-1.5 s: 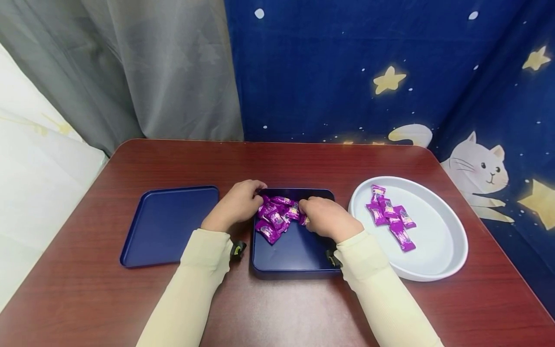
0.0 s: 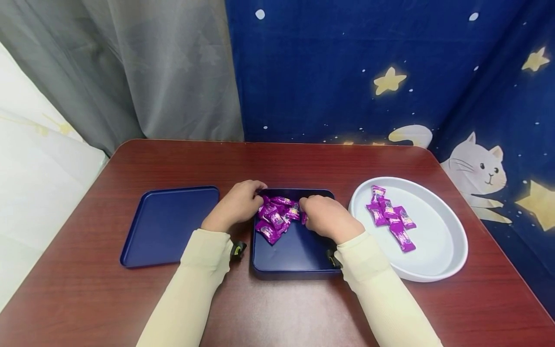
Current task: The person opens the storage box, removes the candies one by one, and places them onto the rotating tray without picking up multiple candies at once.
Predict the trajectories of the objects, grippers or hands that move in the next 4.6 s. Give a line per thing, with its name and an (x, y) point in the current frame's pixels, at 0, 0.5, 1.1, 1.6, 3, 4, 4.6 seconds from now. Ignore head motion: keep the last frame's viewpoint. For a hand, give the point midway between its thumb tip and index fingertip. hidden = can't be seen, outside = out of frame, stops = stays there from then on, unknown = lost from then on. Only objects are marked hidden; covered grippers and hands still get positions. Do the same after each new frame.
purple wrapped candy: (304, 219) (303, 210) (327, 198) (350, 195) (382, 202) (386, 204) (386, 204)
right hand: (301, 217) (301, 211) (322, 199) (346, 197) (379, 207) (375, 201) (364, 194)

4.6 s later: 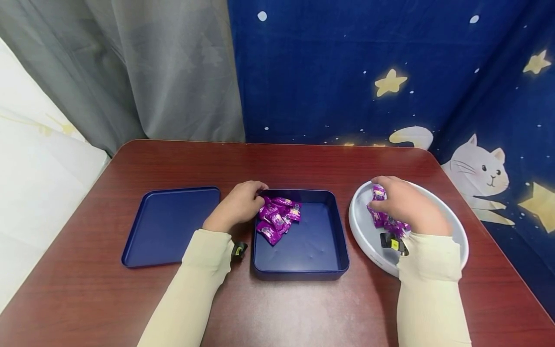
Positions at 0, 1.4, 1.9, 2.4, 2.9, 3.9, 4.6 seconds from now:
purple wrapped candy: hidden hidden hidden hidden (280, 231) (282, 244) (296, 232)
right hand: (365, 195) (309, 202) (288, 213) (274, 223) (278, 232) (284, 241) (302, 235)

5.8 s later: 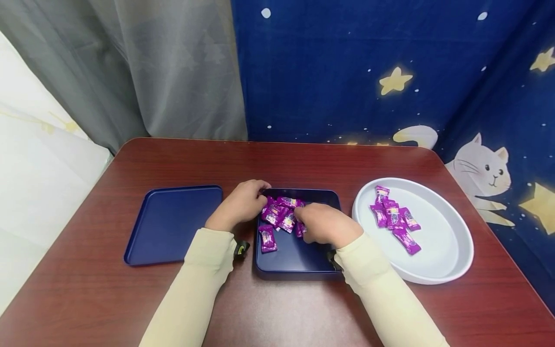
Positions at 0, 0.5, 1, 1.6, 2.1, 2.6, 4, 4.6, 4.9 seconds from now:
purple wrapped candy: (300, 229) (309, 219) (321, 210) (346, 202) (373, 197) (382, 200) (379, 210) stops
right hand: (299, 233) (305, 219) (315, 212) (342, 205) (366, 201) (376, 203) (379, 201) (366, 195) (350, 195)

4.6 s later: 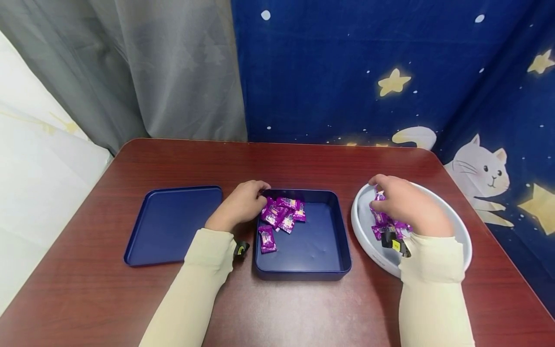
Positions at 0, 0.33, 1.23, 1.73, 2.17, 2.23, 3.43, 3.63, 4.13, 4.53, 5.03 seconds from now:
purple wrapped candy: hidden hidden hidden hidden hidden hidden (298, 219) (300, 219) (300, 219) (302, 218) (315, 206)
right hand: (365, 196) (349, 196) (313, 204) (289, 213) (281, 213) (281, 214) (295, 222) (298, 224) (299, 223) (302, 218) (310, 210)

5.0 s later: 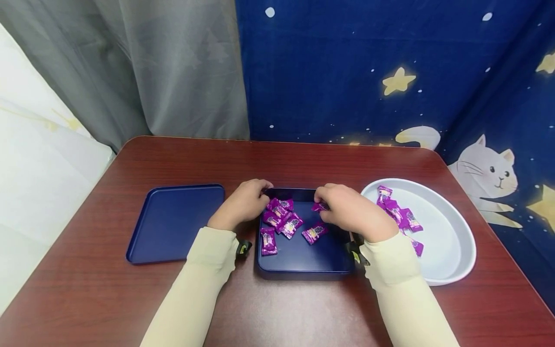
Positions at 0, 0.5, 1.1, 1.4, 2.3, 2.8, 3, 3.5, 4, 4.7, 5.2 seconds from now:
purple wrapped candy: (319, 206) (349, 197) (382, 196) (385, 201) (394, 204) hidden hidden hidden hidden (393, 207) (393, 207)
right hand: (314, 210) (344, 199) (376, 200) (380, 204) (386, 211) (378, 196) (372, 192) (363, 188) (343, 191) (313, 204) (302, 214)

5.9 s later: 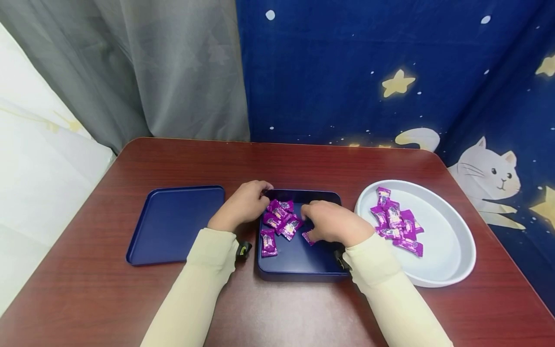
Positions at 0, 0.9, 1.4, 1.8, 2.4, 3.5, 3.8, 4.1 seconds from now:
purple wrapped candy: (309, 237) (311, 234) (312, 231) (312, 228) (312, 217) (340, 201) (367, 195) (381, 195)
right hand: (300, 232) (304, 232) (306, 229) (308, 229) (307, 217) (336, 204) (361, 197) (375, 197)

